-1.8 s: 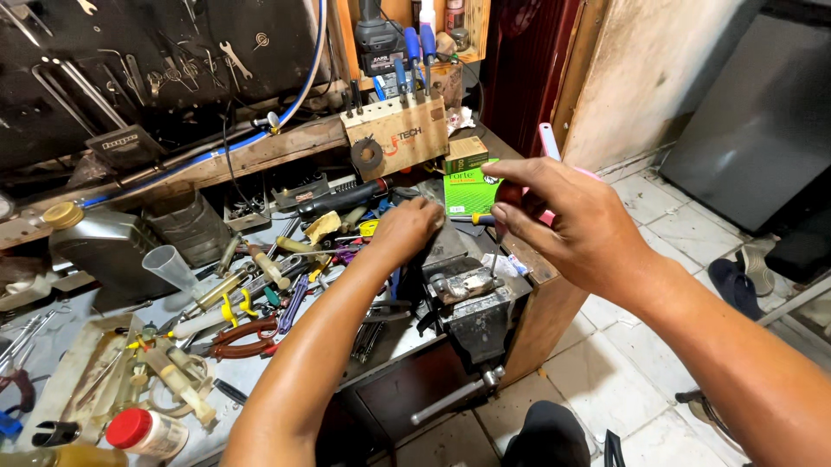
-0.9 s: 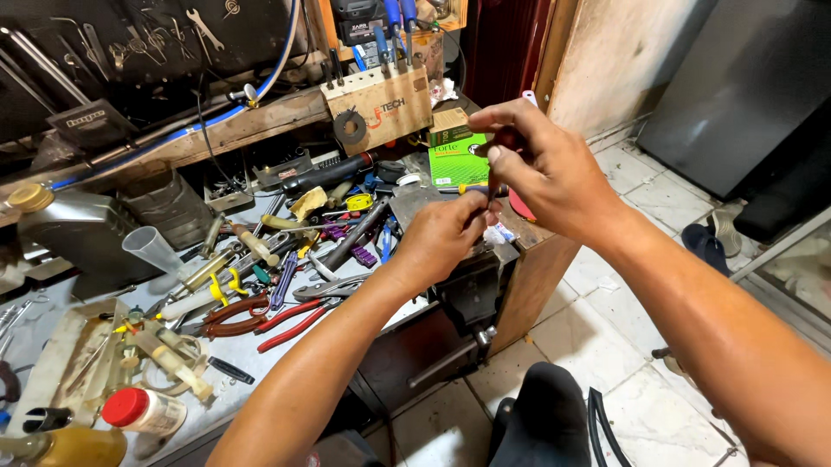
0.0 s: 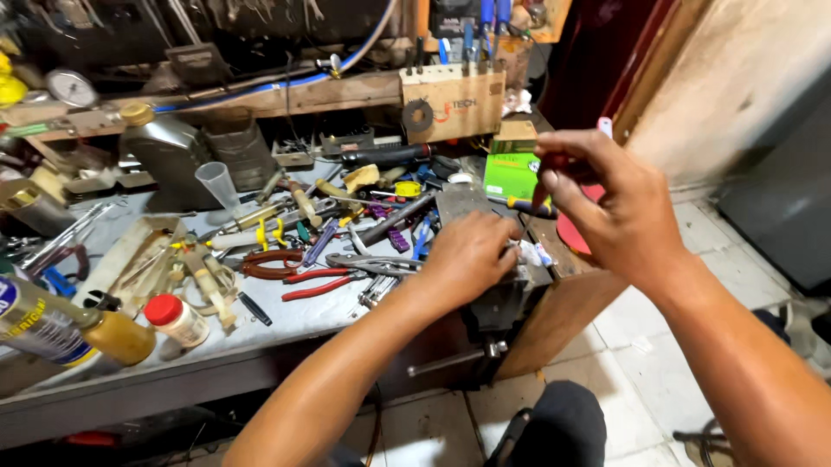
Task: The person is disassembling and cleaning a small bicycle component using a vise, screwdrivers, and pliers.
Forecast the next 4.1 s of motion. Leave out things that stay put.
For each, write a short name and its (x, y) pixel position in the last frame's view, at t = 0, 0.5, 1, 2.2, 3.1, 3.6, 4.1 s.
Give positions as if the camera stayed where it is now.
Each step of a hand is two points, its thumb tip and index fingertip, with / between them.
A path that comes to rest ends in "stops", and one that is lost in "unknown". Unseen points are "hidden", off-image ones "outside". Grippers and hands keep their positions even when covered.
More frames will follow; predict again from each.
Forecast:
red-handled screwdriver: (541, 189) (535, 198) (525, 199) (550, 199) (547, 194) (540, 191) (548, 198)
left hand: (520, 251)/(512, 239) (426, 216)/(425, 220) (440, 228)/(438, 227) (434, 195)/(435, 200) (527, 237)/(532, 224) (520, 236)/(527, 231) (534, 235)/(514, 231)
right hand: (550, 176)/(543, 143) (559, 189)/(560, 149) (541, 192)/(540, 155) (551, 203)/(553, 165) (570, 173)/(547, 143) (570, 168)/(551, 131) (555, 170)/(557, 125)

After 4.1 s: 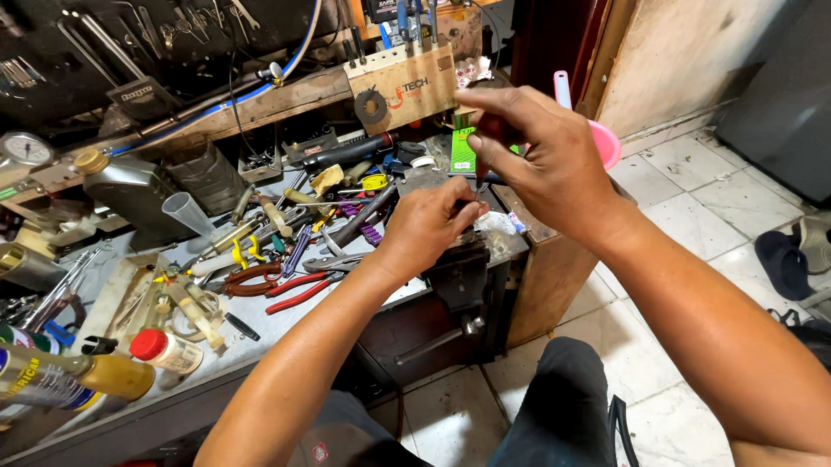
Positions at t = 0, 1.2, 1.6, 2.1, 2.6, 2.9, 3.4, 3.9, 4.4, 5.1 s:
red-handled screwdriver: (482, 166) (572, 188) (576, 294) (544, 369) (543, 367) (545, 367) (536, 372) (536, 369) (528, 215) (441, 182)
left hand: (484, 205)/(465, 204) (486, 216)/(471, 221) (479, 232)/(475, 216) (497, 224)/(469, 224) (480, 226)/(470, 222) (448, 185)/(447, 188) (401, 179)/(397, 181) (395, 183)/(398, 177) (451, 226)/(458, 220) (451, 217)/(450, 211)
right hand: (472, 138)/(459, 93) (609, 162)/(634, 123) (599, 277)/(611, 254) (559, 345)/(560, 335) (557, 344)/(557, 334) (558, 345)/(558, 333) (552, 341)/(554, 330) (553, 340)/(555, 330) (546, 206)/(560, 170) (430, 156)/(426, 126)

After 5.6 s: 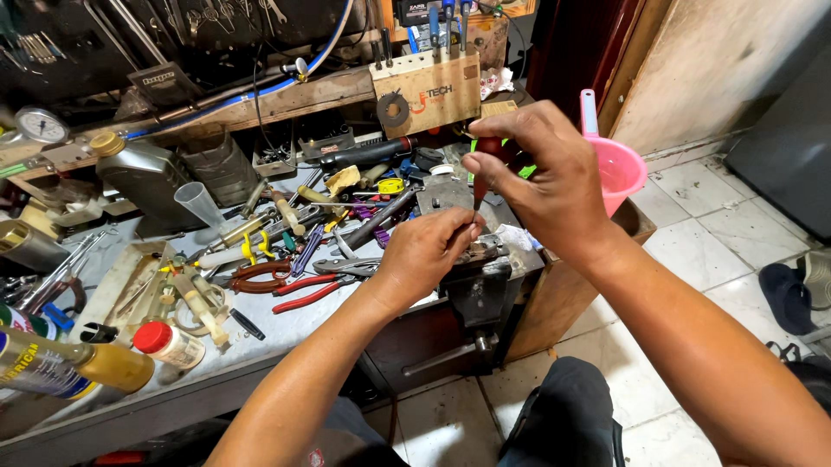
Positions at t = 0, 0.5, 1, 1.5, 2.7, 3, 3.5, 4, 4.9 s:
red-handled screwdriver: (479, 189) (477, 180) (480, 179) (480, 182) (475, 182) (473, 179) (475, 189) (519, 172) (543, 392)
left hand: (477, 229)/(479, 226) (480, 207)/(478, 184) (483, 199)/(482, 196) (482, 209)/(485, 200) (481, 228)/(461, 223) (475, 232)/(460, 226) (467, 251)/(458, 241) (467, 243)/(459, 241) (464, 242)/(462, 242)
right hand: (469, 157)/(477, 126) (489, 138)/(464, 112) (484, 141)/(462, 130) (492, 153)/(461, 127) (476, 155)/(467, 113) (480, 154)/(468, 116) (474, 165)/(468, 126) (539, 146)/(539, 106) (568, 363)/(568, 351)

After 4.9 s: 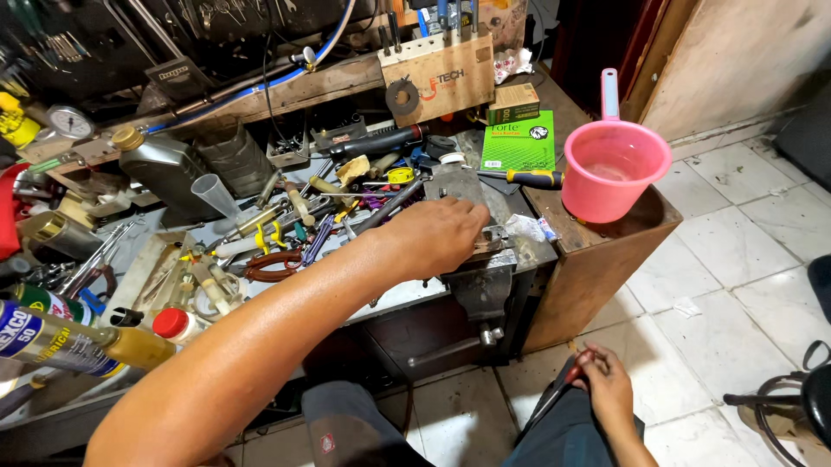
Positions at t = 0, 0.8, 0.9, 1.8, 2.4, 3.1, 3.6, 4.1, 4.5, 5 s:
left hand: (471, 232)/(470, 231) (487, 237)/(469, 235) (486, 238)/(470, 234) (485, 236)/(473, 231) (436, 171)/(430, 169) (430, 172)/(425, 173) (436, 166)/(438, 167) (487, 254)/(478, 238) (488, 250)/(478, 232) (488, 246)/(479, 233)

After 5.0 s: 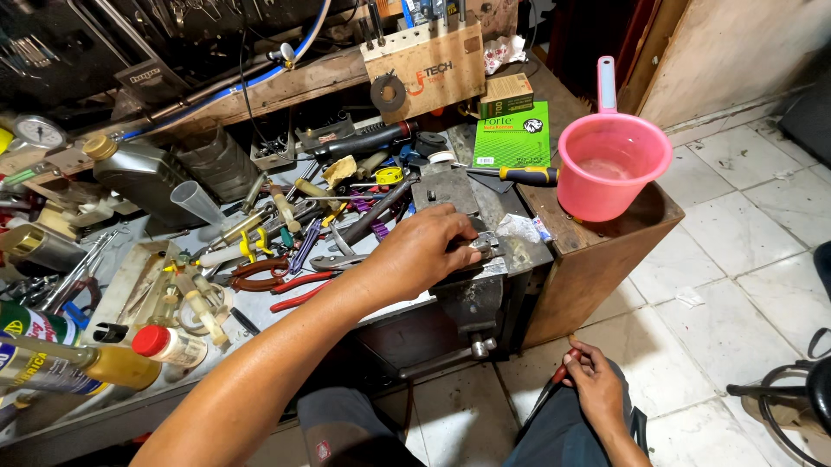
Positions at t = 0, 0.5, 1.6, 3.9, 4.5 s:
red-handled screwdriver: (551, 387) (551, 386) (549, 387) (443, 429) (316, 304)
small dark oval cover: hidden (473, 238) (435, 194) (431, 211) (431, 211)
left hand: (479, 255)/(469, 241) (475, 247)/(473, 232) (437, 186)/(423, 203) (419, 440)/(429, 442) (298, 322)/(294, 315)
right hand: (569, 357)/(571, 342) (569, 358)/(570, 343) (568, 356)/(569, 342) (463, 423)/(461, 408) (440, 383)/(433, 352)

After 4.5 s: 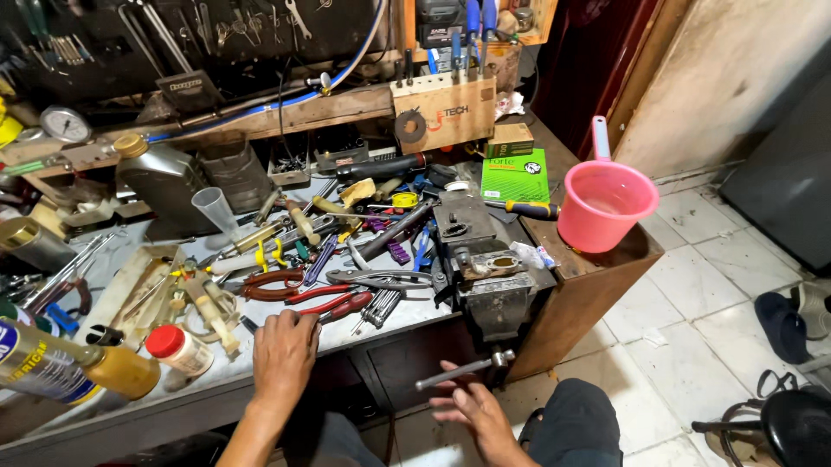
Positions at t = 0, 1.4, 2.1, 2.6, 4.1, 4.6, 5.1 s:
silver metal brake component: (491, 265) (487, 270) (448, 300) (515, 429) (666, 180) (638, 170) (601, 356)
steel vise handle: (461, 371) (500, 373) (512, 372) stops
left hand: (315, 329)/(311, 323) (467, 282)/(459, 250) (429, 310)/(424, 281) (503, 439)/(493, 412) unknown
right hand: (459, 392)/(446, 366) (481, 376)/(473, 364) (514, 392)/(521, 367) (527, 448)/(518, 444) (677, 183)/(681, 183) (643, 174)/(663, 163) (612, 348)/(597, 339)

